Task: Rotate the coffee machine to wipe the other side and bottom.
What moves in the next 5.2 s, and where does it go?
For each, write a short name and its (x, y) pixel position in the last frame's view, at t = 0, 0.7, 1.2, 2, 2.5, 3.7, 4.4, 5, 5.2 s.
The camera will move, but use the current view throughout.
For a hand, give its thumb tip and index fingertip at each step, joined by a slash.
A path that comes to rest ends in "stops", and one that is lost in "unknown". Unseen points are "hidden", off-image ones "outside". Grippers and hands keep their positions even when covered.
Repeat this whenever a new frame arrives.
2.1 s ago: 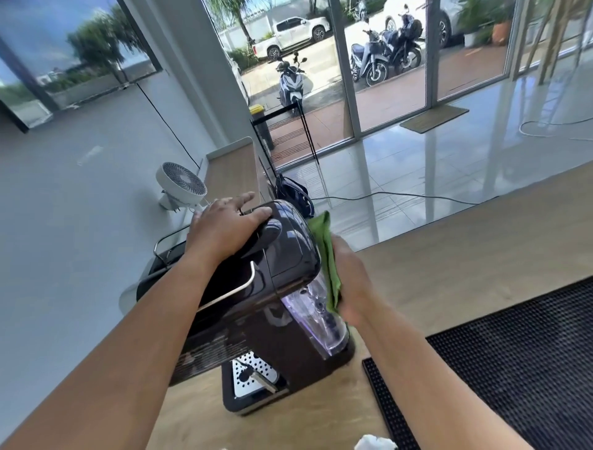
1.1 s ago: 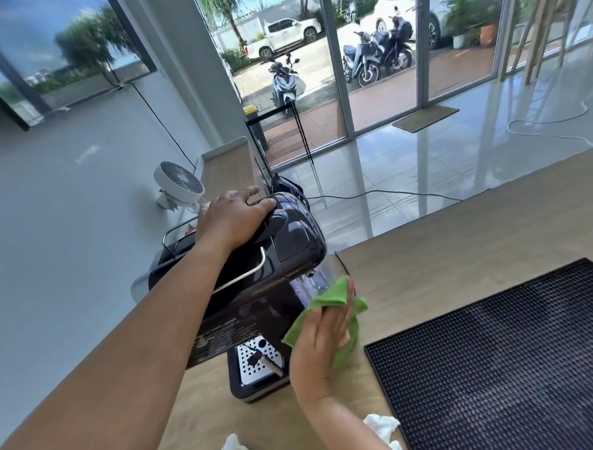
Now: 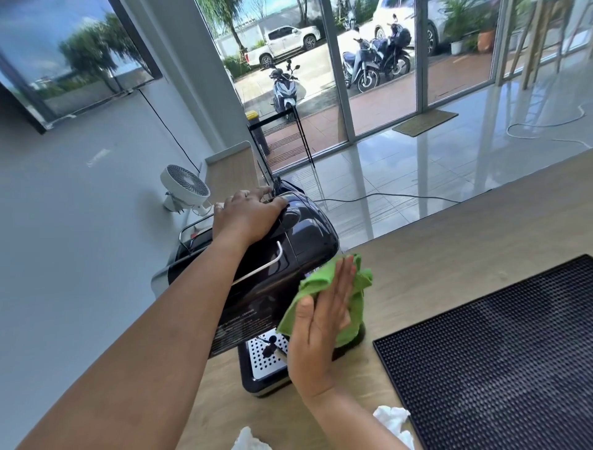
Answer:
green cloth: (324, 292) (359, 265) (341, 246) (350, 278) (311, 203) (339, 258) (323, 226) (306, 192) (279, 191)
right hand: (311, 292)/(342, 261) (348, 250)/(333, 244) (341, 234)/(322, 234) (340, 262)/(322, 272) (300, 196)/(287, 207) (332, 259)/(319, 278) (322, 243)/(310, 264) (299, 184)/(288, 201) (278, 198)/(274, 213)

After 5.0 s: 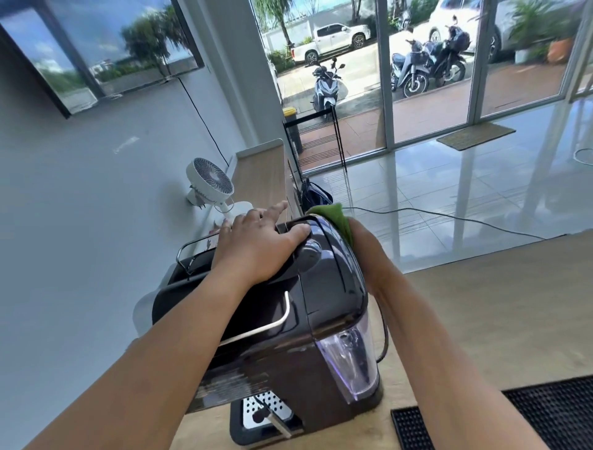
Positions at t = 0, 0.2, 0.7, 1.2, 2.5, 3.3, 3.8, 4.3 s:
green cloth: (334, 219) (302, 212) (331, 237) (365, 266) (326, 381) (323, 367) (325, 363) (319, 410)
left hand: (307, 222)/(288, 198) (307, 223)/(288, 198) (306, 222)/(282, 194) (308, 223)/(276, 190) (263, 246)/(244, 217) (263, 245)/(242, 218) (263, 245)/(244, 218) (263, 245)/(248, 219)
right hand: (326, 209)/(311, 225) (298, 222)/(293, 236) (346, 284)/(330, 306) (364, 281)/(335, 282) (333, 401)/(288, 388) (326, 393)/(284, 376) (326, 385)/(282, 369) (354, 445)/(329, 436)

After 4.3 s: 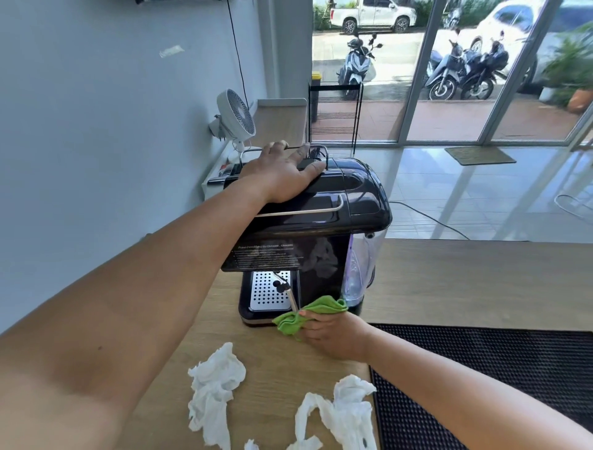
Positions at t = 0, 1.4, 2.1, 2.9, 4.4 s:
green cloth: (308, 314) (330, 258) (361, 311) (362, 278) hidden
left hand: (323, 162)/(306, 143) (322, 162)/(307, 142) (323, 163)/(307, 143) (324, 162)/(309, 142) (309, 157)/(308, 140)
right hand: (330, 340)/(311, 333) (327, 276)/(306, 253) (371, 349)/(364, 347) (385, 265)/(362, 259) (357, 242)/(353, 240)

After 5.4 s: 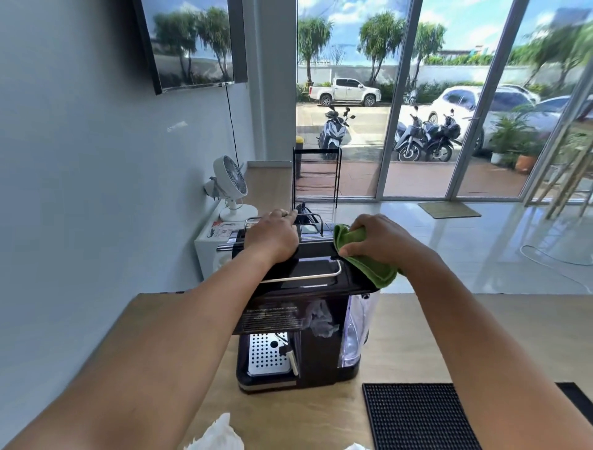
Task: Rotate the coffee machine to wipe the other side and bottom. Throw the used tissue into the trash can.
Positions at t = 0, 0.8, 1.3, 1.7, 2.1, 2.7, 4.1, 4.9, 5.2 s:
black espresso machine: (301, 302) (299, 305) (286, 298) (287, 301) (293, 306) (286, 316) (288, 330) stops
green cloth: (365, 260) (407, 365) (314, 325) (350, 292) (360, 248) (347, 255) (418, 345) outside outside
left hand: (292, 223)/(294, 207) (299, 225)/(298, 206) (297, 218)/(295, 219) (272, 217)/(266, 226) (252, 224)/(250, 233) (238, 238)/(238, 249) (399, 310)/(382, 303) (497, 364)/(467, 348) (527, 343)/(513, 342)
right hand: (336, 249)/(350, 228) (389, 334)/(382, 320) (303, 277)/(290, 287) (335, 251)/(326, 259) (345, 218)/(343, 225) (331, 229)/(332, 236) (446, 287)/(407, 269) outside/(480, 419) outside

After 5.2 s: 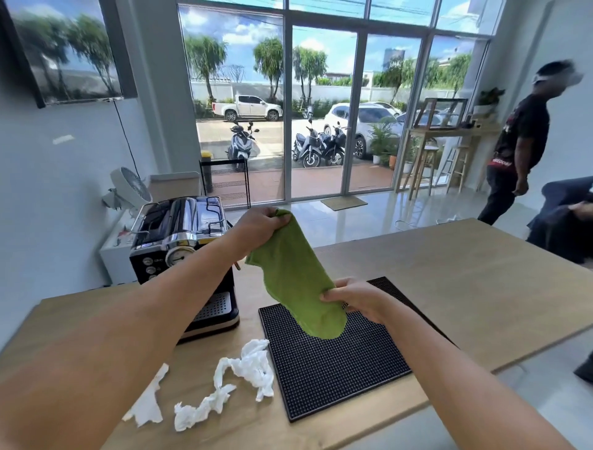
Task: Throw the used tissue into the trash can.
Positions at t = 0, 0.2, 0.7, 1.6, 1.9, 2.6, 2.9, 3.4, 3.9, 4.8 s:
green cloth: (295, 276) (297, 272) (293, 268) (312, 308) (323, 311) (318, 303) (316, 309) (326, 358) (318, 370) (306, 357)
crumpled white tissue with tail: (250, 367) (250, 367) (250, 367) (250, 367) (250, 367) (250, 367) (250, 367) (250, 367) (250, 367) (231, 373)
small twisted white tissue: (202, 408) (202, 408) (202, 408) (202, 408) (202, 408) (202, 408) (202, 408) (202, 408) (202, 408) (149, 429)
left hand: (290, 215)/(290, 219) (288, 216)/(288, 221) (277, 206)/(277, 211) (307, 272)/(305, 274) (317, 279)/(322, 285) (305, 277)/(310, 280) (292, 286)/(299, 287) (293, 343)/(298, 343) (286, 353)/(289, 342) (191, 410)/(203, 408)
right hand: (318, 298)/(314, 294) (327, 301)/(327, 301) (343, 295)/(345, 301) (329, 284)/(325, 284) (326, 283)/(332, 283) (340, 312)/(344, 312) (335, 299)/(347, 291) (345, 321)/(335, 309) (332, 342)/(325, 326) (247, 359)/(240, 360)

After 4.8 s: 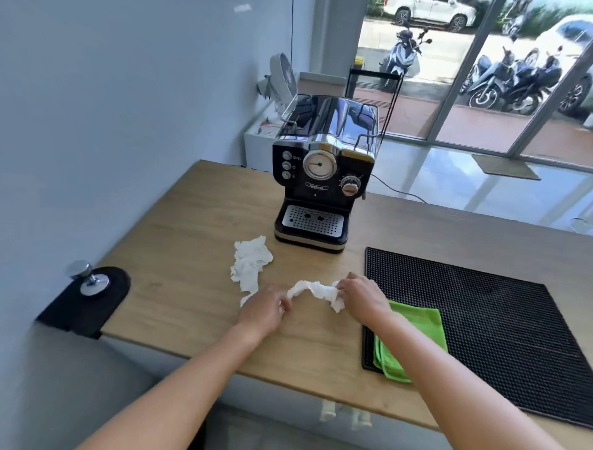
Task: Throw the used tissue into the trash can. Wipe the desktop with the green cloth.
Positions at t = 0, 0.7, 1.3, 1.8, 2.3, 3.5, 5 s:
wide crumpled white tissue: (250, 261) (224, 242) (151, 300) outside outside outside hidden
crumpled white tissue with tail: (321, 291) (253, 265) (200, 273) (60, 408) (132, 439) outside hidden
small twisted white tissue: (248, 300) (201, 301) (159, 302) outside outside outside hidden
left hand: (281, 304)/(291, 308) (233, 281)/(249, 258) (173, 294)/(178, 288) (33, 441)/(32, 439) outside (67, 408)/(82, 402) (387, 300)/(381, 298)
right hand: (341, 289)/(334, 287) (263, 261)/(243, 238) (222, 272)/(216, 279) (89, 404)/(79, 411) (144, 436)/(139, 432) (116, 384)/(104, 387) (442, 308)/(444, 309)

